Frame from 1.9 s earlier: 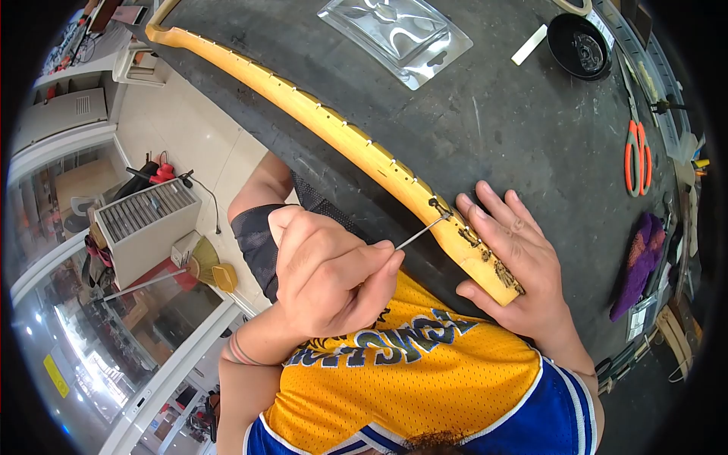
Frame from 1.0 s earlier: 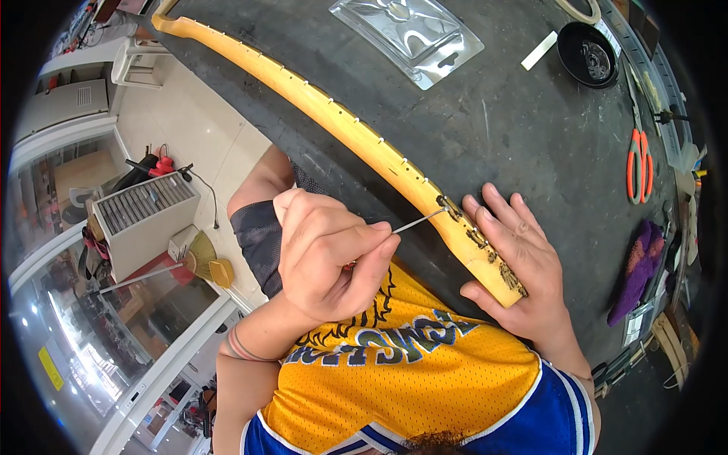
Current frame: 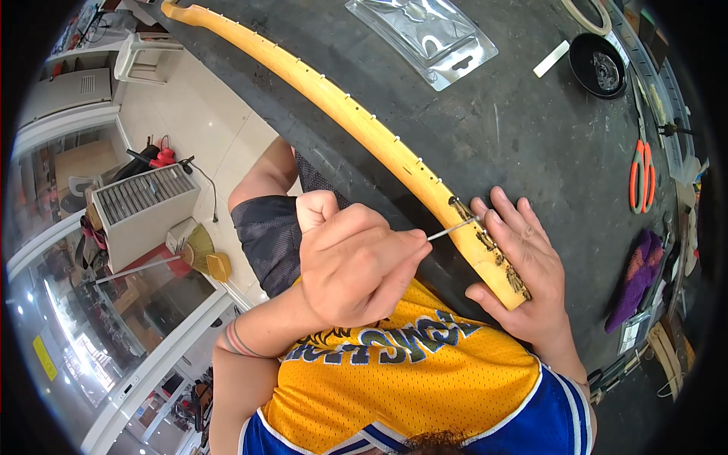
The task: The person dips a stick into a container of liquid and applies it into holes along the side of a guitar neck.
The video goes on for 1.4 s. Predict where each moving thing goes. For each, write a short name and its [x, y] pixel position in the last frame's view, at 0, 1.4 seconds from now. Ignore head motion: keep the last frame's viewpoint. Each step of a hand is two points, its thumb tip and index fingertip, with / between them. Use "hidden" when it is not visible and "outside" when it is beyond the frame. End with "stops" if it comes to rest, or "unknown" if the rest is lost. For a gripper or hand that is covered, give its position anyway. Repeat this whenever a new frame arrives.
thin metal stick: [452, 229] [429, 213]
left hand: [412, 242]/[419, 232] [392, 226]/[391, 219]

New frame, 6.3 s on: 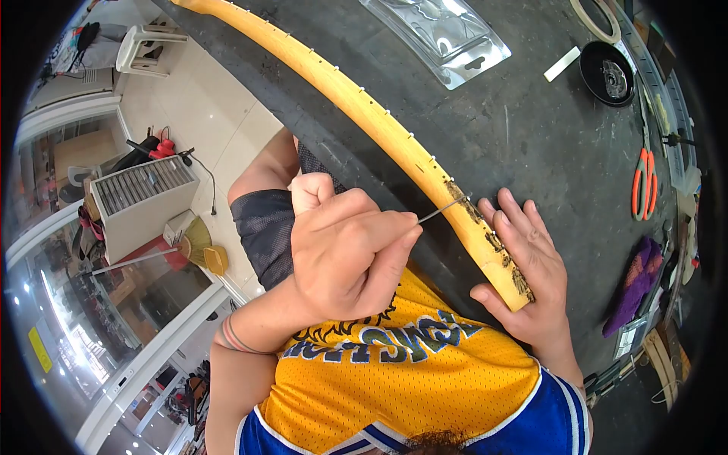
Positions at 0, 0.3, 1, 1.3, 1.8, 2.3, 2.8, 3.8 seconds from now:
thin metal stick: [440, 210] [427, 196] [434, 197] [435, 200] [441, 202] [436, 199] [431, 194] [438, 200]

